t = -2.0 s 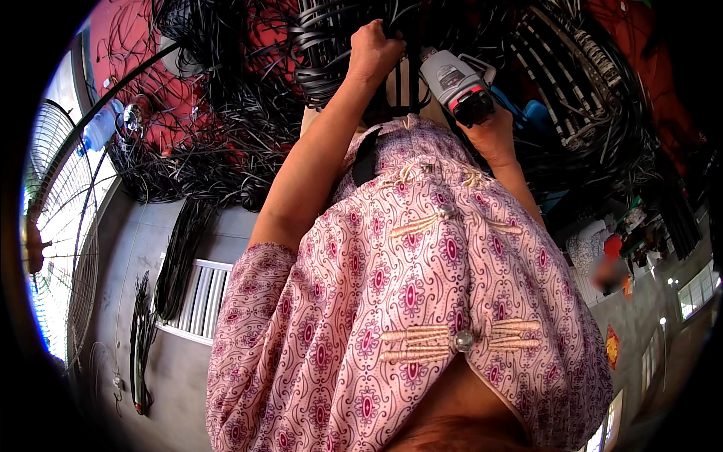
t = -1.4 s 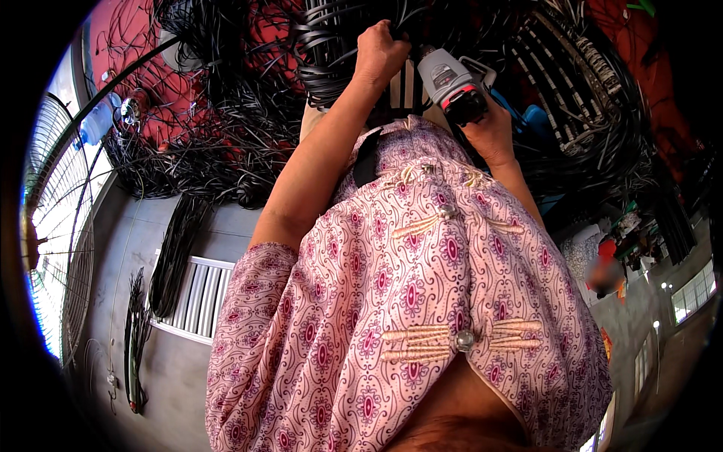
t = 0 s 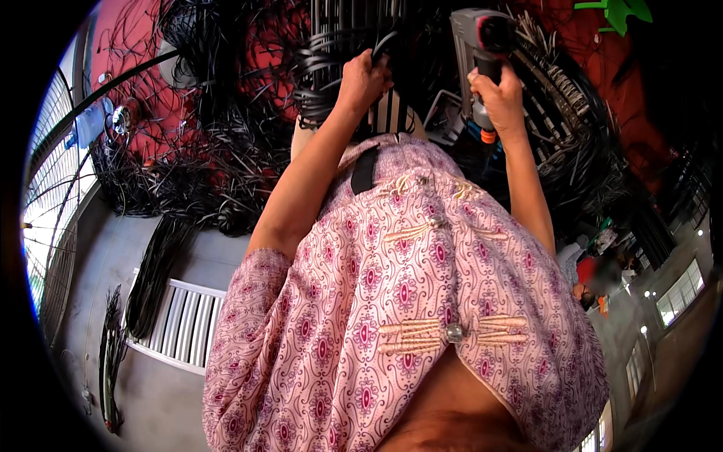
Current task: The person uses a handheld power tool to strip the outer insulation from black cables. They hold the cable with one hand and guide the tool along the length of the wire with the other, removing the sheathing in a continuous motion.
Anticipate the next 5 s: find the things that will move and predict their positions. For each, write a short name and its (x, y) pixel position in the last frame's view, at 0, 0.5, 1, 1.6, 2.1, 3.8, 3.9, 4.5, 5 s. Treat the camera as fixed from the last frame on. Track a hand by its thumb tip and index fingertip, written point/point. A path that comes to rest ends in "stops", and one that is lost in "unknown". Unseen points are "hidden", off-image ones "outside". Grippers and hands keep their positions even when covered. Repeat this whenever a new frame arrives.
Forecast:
grey pneumatic staple gun: (481, 51) outside outside stops
bundle of black plastic strips: (378, 51) (271, 61) (222, 72) (297, 125) (295, 86) (229, 20) (294, 45) (179, 152) (177, 135)
left hand: (388, 61)/(385, 66) (285, 58)/(294, 52) (251, 94)/(271, 78) (221, 86)/(319, 90) (322, 103)/(331, 110) (237, 101)/(223, 92) (283, 138)/(263, 105) (83, 181)/(199, 36) (93, 115)/(146, 44)
right hand: (471, 75)/(476, 62) outside (239, 54)/(242, 38) (270, 55)/(285, 87) (269, 4)/(271, 37) unknown

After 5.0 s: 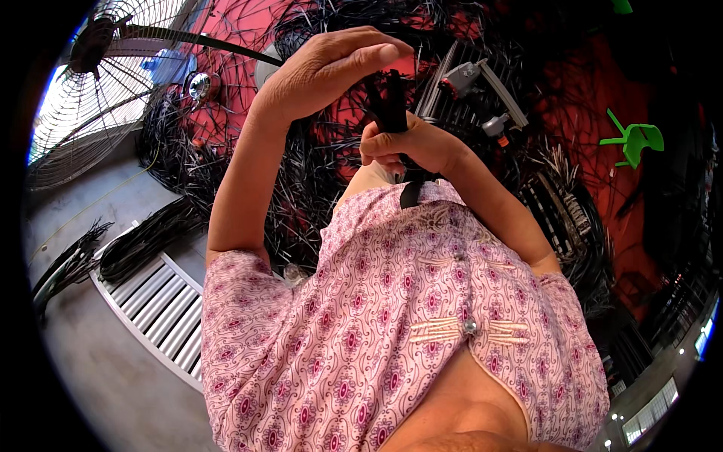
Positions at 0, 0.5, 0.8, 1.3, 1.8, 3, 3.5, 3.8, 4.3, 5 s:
bundle of black plastic strips: (389, 104) (397, 104) (392, 106) (384, 120) (409, 167) (392, 104) (394, 122) (387, 119) (453, 94) (412, 95)
left hand: (392, 54)/(406, 53) (378, 74)/(379, 70) (393, 71)/(402, 60) (385, 93)/(384, 88) (434, 122)/(428, 87) (401, 45)/(423, 22) (449, 98)/(445, 68) (436, 76)/(449, 48) (382, 79)/(439, 75) (409, 106)/(412, 120)
right hand: (362, 150)/(366, 159) (367, 139)/(370, 152) (363, 143)/(367, 152) (358, 155)/(363, 159) (358, 157)/(365, 161) (360, 132)/(360, 142) (361, 145)/(360, 148) (355, 146)/(357, 148) (457, 51)/(427, 83) (492, 92)/(504, 87)

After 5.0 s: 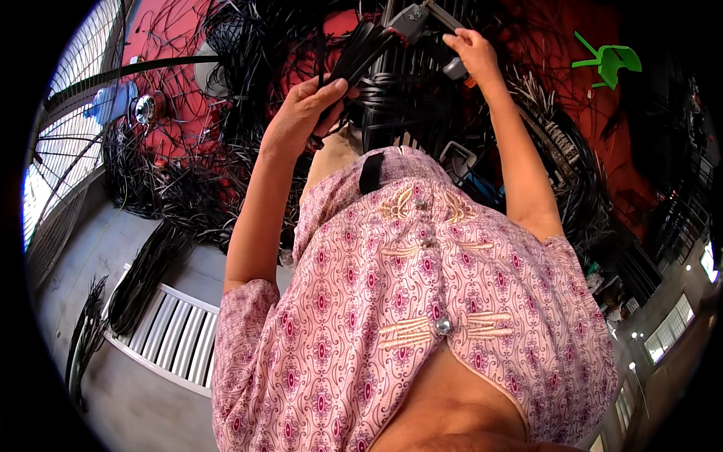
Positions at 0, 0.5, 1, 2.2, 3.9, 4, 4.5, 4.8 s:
grey pneumatic staple gun: (429, 32) (441, 29) (474, 89) (459, 188) (424, 189) (424, 188) (421, 187) (426, 184)
bundle of black plastic strips: (345, 68) (332, 83) (339, 107) (362, 133) (372, 131) stops
left hand: (344, 82)/(353, 95) (345, 102)/(347, 112) (358, 128)/(353, 126) (371, 152)/(366, 149) (379, 148)/(372, 143) (379, 148)/(373, 143) (378, 149)/(372, 144) (380, 144)/(376, 139)
right hand: (442, 39)/(456, 29) (431, 50)/(445, 37) (463, 69)/(470, 69) (444, 217)/(455, 202) (435, 216)/(442, 186) (436, 214)/(441, 185) (435, 210)/(437, 184) (437, 206)/(440, 181)

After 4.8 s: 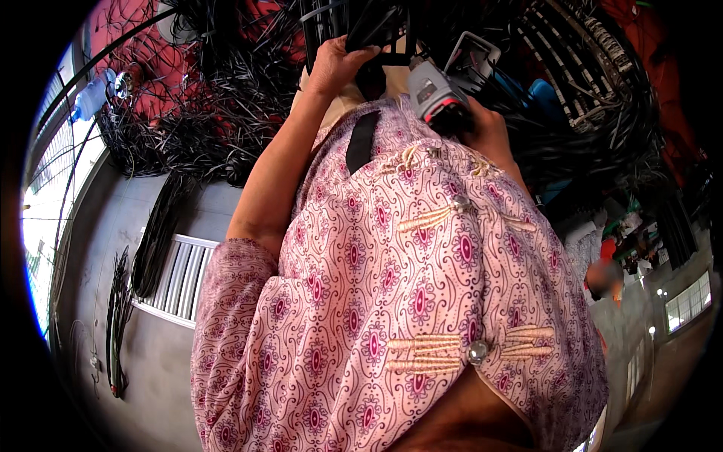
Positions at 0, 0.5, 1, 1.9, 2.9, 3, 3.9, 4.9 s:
grey pneumatic staple gun: (438, 98) (509, 104) (470, 92) (439, 101) (436, 102) (435, 102) (511, 106) (503, 94)
bundle of black plastic strips: (361, 34) (340, 19) (333, 20) (390, 38) (389, 42) (390, 42) (366, 11) (355, 12)
left hand: (376, 51)/(372, 46) (355, 38)/(353, 39) (342, 39)/(324, 40) (398, 55)/(383, 42) (397, 56)/(384, 42) (396, 56)/(383, 42) (384, 24)/(384, 32) (366, 22)/(368, 25)
right hand: (454, 127)/(457, 96) (489, 129)/(497, 123) (461, 124)/(472, 108) (449, 132)/(457, 102) (456, 129)/(460, 98) (456, 129)/(458, 97) (490, 130)/(496, 128) (481, 119)/(490, 115)

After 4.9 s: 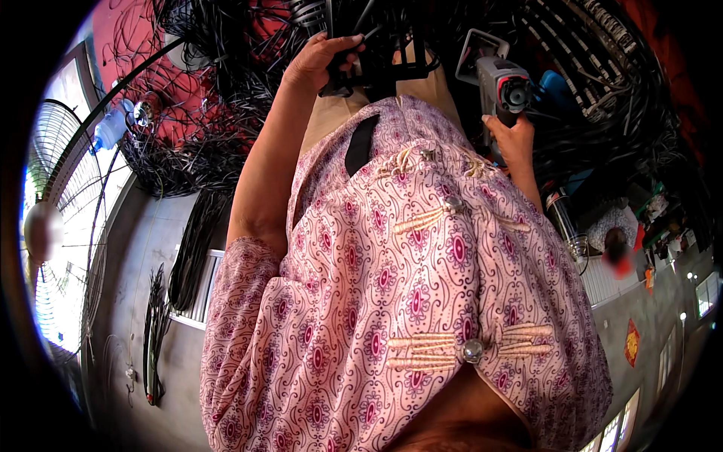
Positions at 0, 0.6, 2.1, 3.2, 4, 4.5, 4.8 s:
grey pneumatic staple gun: (504, 88) (503, 87) (458, 109) (448, 110) (441, 103) (507, 96) (516, 93)
bundle of black plastic strips: (345, 29) (334, 22) (387, 42) (394, 47) (395, 45) (381, 38) (366, 27)
left hand: (356, 38)/(359, 40) (351, 34)/(353, 32) (398, 59)/(382, 67) (404, 63)/(390, 66) (403, 62)/(390, 65) (393, 49)/(390, 48) (384, 40)/(393, 48)
right hand: (486, 117)/(495, 110) (485, 113)/(494, 106) (463, 137)/(471, 106) (470, 133)/(469, 101) (467, 124)/(463, 97) (493, 128)/(501, 121) (497, 121)/(504, 118)

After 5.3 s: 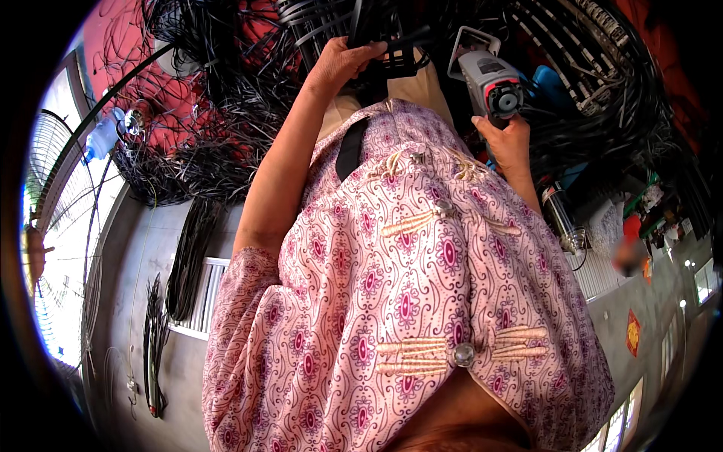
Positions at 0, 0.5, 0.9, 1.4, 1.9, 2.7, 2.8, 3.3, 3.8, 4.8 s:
grey pneumatic staple gun: (493, 85) (484, 90) (466, 99) (450, 104) (450, 107) (442, 105) (442, 103) (446, 107) (439, 105) (457, 95)
bundle of black plastic strips: (361, 31) (375, 39) (375, 41) (375, 42) (373, 44) (378, 46) (377, 45) (379, 46) (380, 48) (375, 42)
left hand: (382, 49)/(379, 55) (384, 60)/(367, 59) (381, 58)/(360, 55) (382, 61)/(360, 55) (376, 62)/(359, 54) (383, 66)/(357, 52) (382, 66)/(357, 52) (382, 64)/(364, 54) stops
right hand: (476, 118)/(486, 113) (471, 126)/(481, 116) (463, 134)/(471, 111) (458, 134)/(464, 103) (457, 137)/(467, 104) (452, 128)/(461, 97) (452, 128)/(461, 97) (457, 131)/(466, 100) (455, 128)/(461, 97) (462, 124)/(471, 97)

